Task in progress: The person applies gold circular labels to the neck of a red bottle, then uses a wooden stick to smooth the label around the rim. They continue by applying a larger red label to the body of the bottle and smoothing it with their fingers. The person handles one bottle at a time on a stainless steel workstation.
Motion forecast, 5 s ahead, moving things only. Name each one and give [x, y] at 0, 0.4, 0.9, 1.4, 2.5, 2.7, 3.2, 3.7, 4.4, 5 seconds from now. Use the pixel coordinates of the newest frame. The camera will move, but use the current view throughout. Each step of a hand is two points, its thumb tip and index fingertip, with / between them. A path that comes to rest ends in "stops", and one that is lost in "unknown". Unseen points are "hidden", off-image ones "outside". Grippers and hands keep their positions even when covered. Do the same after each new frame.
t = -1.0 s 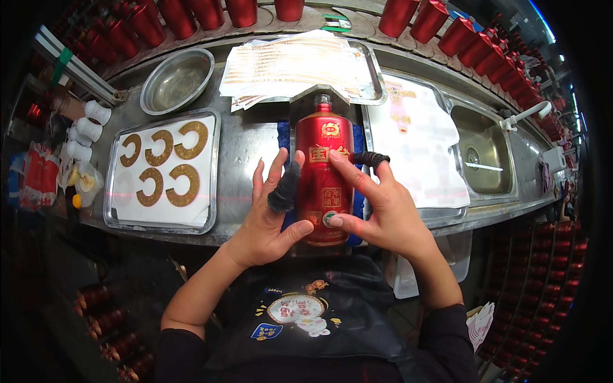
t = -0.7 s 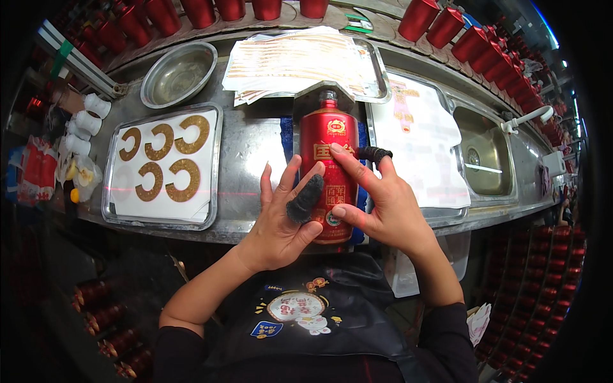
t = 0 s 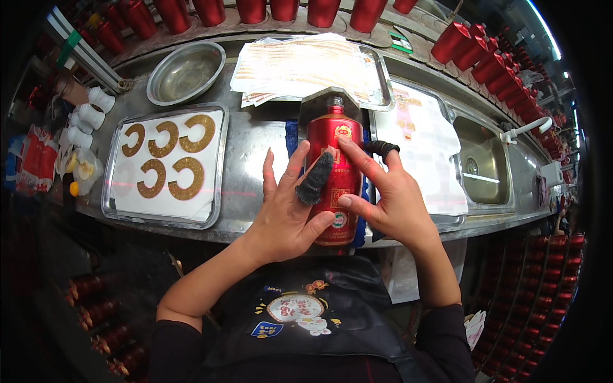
dark blue scraper card: hidden hidden hidden [379, 232] [397, 225] [416, 183] [367, 120] [380, 160] [357, 137] [325, 229]
left hand: [333, 218]/[333, 163] [329, 221]/[323, 161] [326, 222]/[319, 159] [327, 216]/[325, 158] [321, 232]/[313, 159] [325, 233]/[321, 165] [330, 236]/[305, 155] [331, 237]/[303, 158] [321, 229]/[296, 152] [287, 223]/[270, 161]
right hand: [343, 204]/[346, 142] [341, 206]/[345, 141] [346, 208]/[356, 147] [345, 204]/[353, 145] [381, 193]/[378, 157] [422, 152]/[409, 141] [364, 125]/[367, 106] [364, 131]/[368, 115] [355, 150]/[359, 139] [326, 260]/[317, 262]

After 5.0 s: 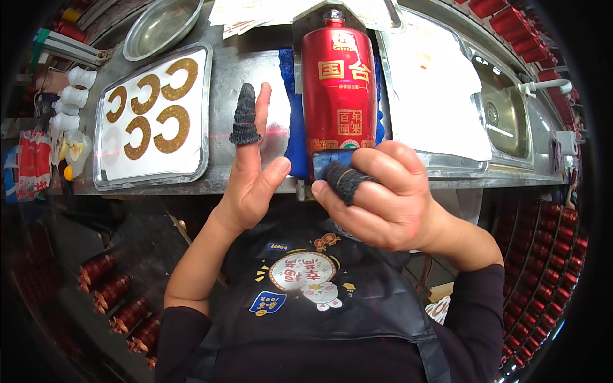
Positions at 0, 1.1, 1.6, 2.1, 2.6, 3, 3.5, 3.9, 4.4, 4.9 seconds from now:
dark blue scraper card: [333, 167] [391, 155] [373, 156] [359, 172] [348, 181] [332, 193] [367, 192] [372, 200] [357, 162] [364, 102]
left hand: [285, 163]/[259, 91] [334, 188]/[309, 109] [333, 182]/[303, 92] [346, 173]/[334, 101] [352, 166]/[325, 92] [349, 161]/[321, 89] [352, 175]/[316, 89] [359, 172]/[349, 101] [347, 180]/[311, 90] [337, 188]/[298, 103]
right hand: [336, 207]/[325, 209] [384, 140]/[391, 143] [384, 140]/[391, 140] [355, 181]/[357, 162] [353, 190]/[346, 173] [351, 196]/[329, 180] [382, 188]/[372, 177] [377, 204]/[387, 192] [365, 145]/[365, 142] [371, 101]/[380, 94]

